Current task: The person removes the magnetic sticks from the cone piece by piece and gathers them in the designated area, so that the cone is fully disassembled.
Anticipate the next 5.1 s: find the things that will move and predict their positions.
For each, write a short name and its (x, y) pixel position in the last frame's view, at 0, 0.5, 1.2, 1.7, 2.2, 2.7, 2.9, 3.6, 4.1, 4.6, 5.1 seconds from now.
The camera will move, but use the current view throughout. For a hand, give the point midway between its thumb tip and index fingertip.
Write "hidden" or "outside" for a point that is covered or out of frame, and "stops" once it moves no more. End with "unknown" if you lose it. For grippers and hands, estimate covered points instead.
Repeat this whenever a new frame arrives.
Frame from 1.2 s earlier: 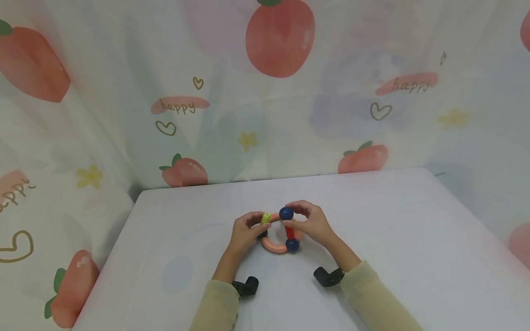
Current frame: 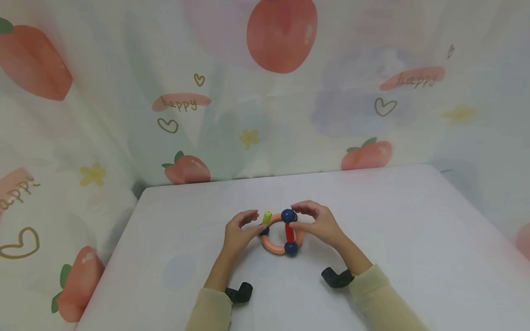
dark blue magnetic ball: (288, 216) (288, 215) (287, 215) (288, 220) (283, 223) (281, 223) (281, 224) (279, 225) (281, 224) (281, 224) (286, 221)
yellow-green magnetic stick: (267, 218) (267, 218) (267, 218) (272, 213) (277, 210) stops
red magnetic stick: (290, 234) (290, 233) (288, 230) (283, 234) (274, 233) stops
left hand: (271, 218) (289, 231) (302, 230) (294, 234) (286, 233) (282, 233) stops
right hand: (301, 216) (302, 214) (296, 214) (296, 220) (293, 221) (289, 224) (289, 224) (288, 225) (289, 225) (289, 225) (295, 221)

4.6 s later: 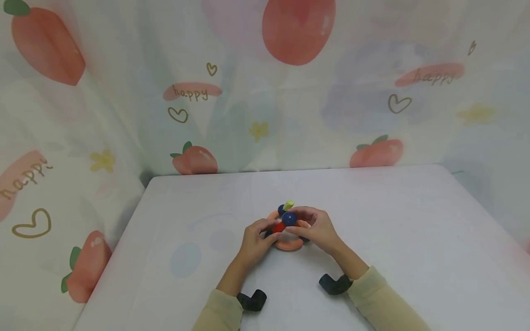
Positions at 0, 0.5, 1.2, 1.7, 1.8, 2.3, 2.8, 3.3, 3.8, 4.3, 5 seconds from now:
dark blue magnetic ball: (289, 219) (294, 216) (296, 216) (299, 215) (299, 216) (300, 216) (301, 217) (301, 216) (299, 221) (300, 223) (315, 212)
yellow-green magnetic stick: (287, 206) (288, 206) (288, 206) (288, 205) (288, 205) (288, 205) (288, 205) (288, 205) (288, 206) (292, 214) (292, 216)
left hand: (290, 229) (289, 228) (284, 224) (283, 223) (283, 222) (282, 212) (307, 223) (314, 228) (316, 229) (313, 240) (312, 244)
right hand: (297, 220) (303, 216) (303, 216) (305, 217) (305, 217) (306, 218) (308, 217) (309, 218) (309, 221) (306, 224) (319, 213)

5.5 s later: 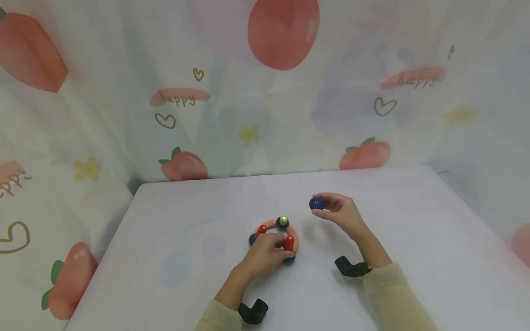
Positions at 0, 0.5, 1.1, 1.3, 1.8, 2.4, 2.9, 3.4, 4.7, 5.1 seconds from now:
red magnetic stick: (289, 244) (290, 244) (289, 245) (289, 245) (289, 245) (289, 246) (285, 247) (285, 247) (293, 237) (305, 229)
left hand: (302, 250) (302, 250) (301, 250) (301, 250) (302, 253) (299, 256) (293, 264) (294, 259) stops
right hand: (322, 204) (322, 202) (321, 203) (321, 203) (325, 199) (325, 208) (304, 239) (291, 248) (298, 239) (310, 233)

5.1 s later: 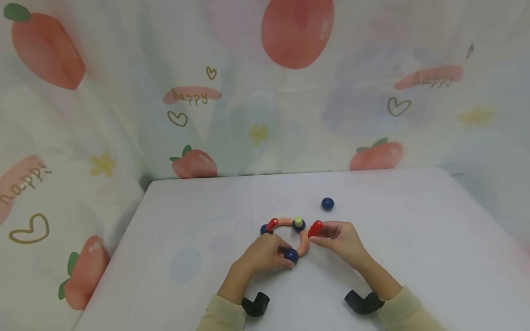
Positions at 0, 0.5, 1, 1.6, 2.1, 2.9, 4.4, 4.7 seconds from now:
red magnetic stick: (315, 230) (336, 225) stops
yellow-green magnetic stick: (298, 222) (298, 222) (297, 224) (296, 225) (294, 226) (294, 226) (289, 235) (289, 236)
peach ring with three blue balls: (285, 240) (285, 240) (282, 242) (281, 241) (281, 241) (279, 241) (275, 244) (274, 244)
left hand: (302, 257) (302, 258) (298, 260) (294, 258) (296, 257) (294, 245) (300, 242) (299, 245)
right hand: (320, 233) (341, 229) (346, 232) (347, 231) (346, 231) (344, 221) (298, 237) (298, 239)

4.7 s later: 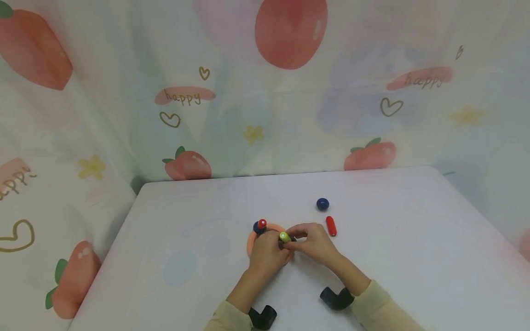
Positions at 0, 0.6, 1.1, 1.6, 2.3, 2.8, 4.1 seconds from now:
yellow-green magnetic stick: (285, 237) (286, 223) (304, 216) (334, 210) (343, 220) (342, 221) (339, 224)
right hand: (294, 240) (296, 227) (313, 219) (342, 213) (351, 223) stops

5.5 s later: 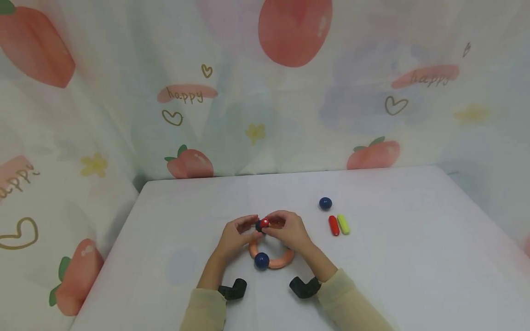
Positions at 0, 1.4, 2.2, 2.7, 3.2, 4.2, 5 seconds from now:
red magnetic stick: (264, 223) (264, 221) (266, 220) (268, 215) (269, 218) (331, 215) (358, 218)
right hand: (275, 224) (271, 224) (272, 222) (274, 219) (277, 220) (337, 218) (365, 223)

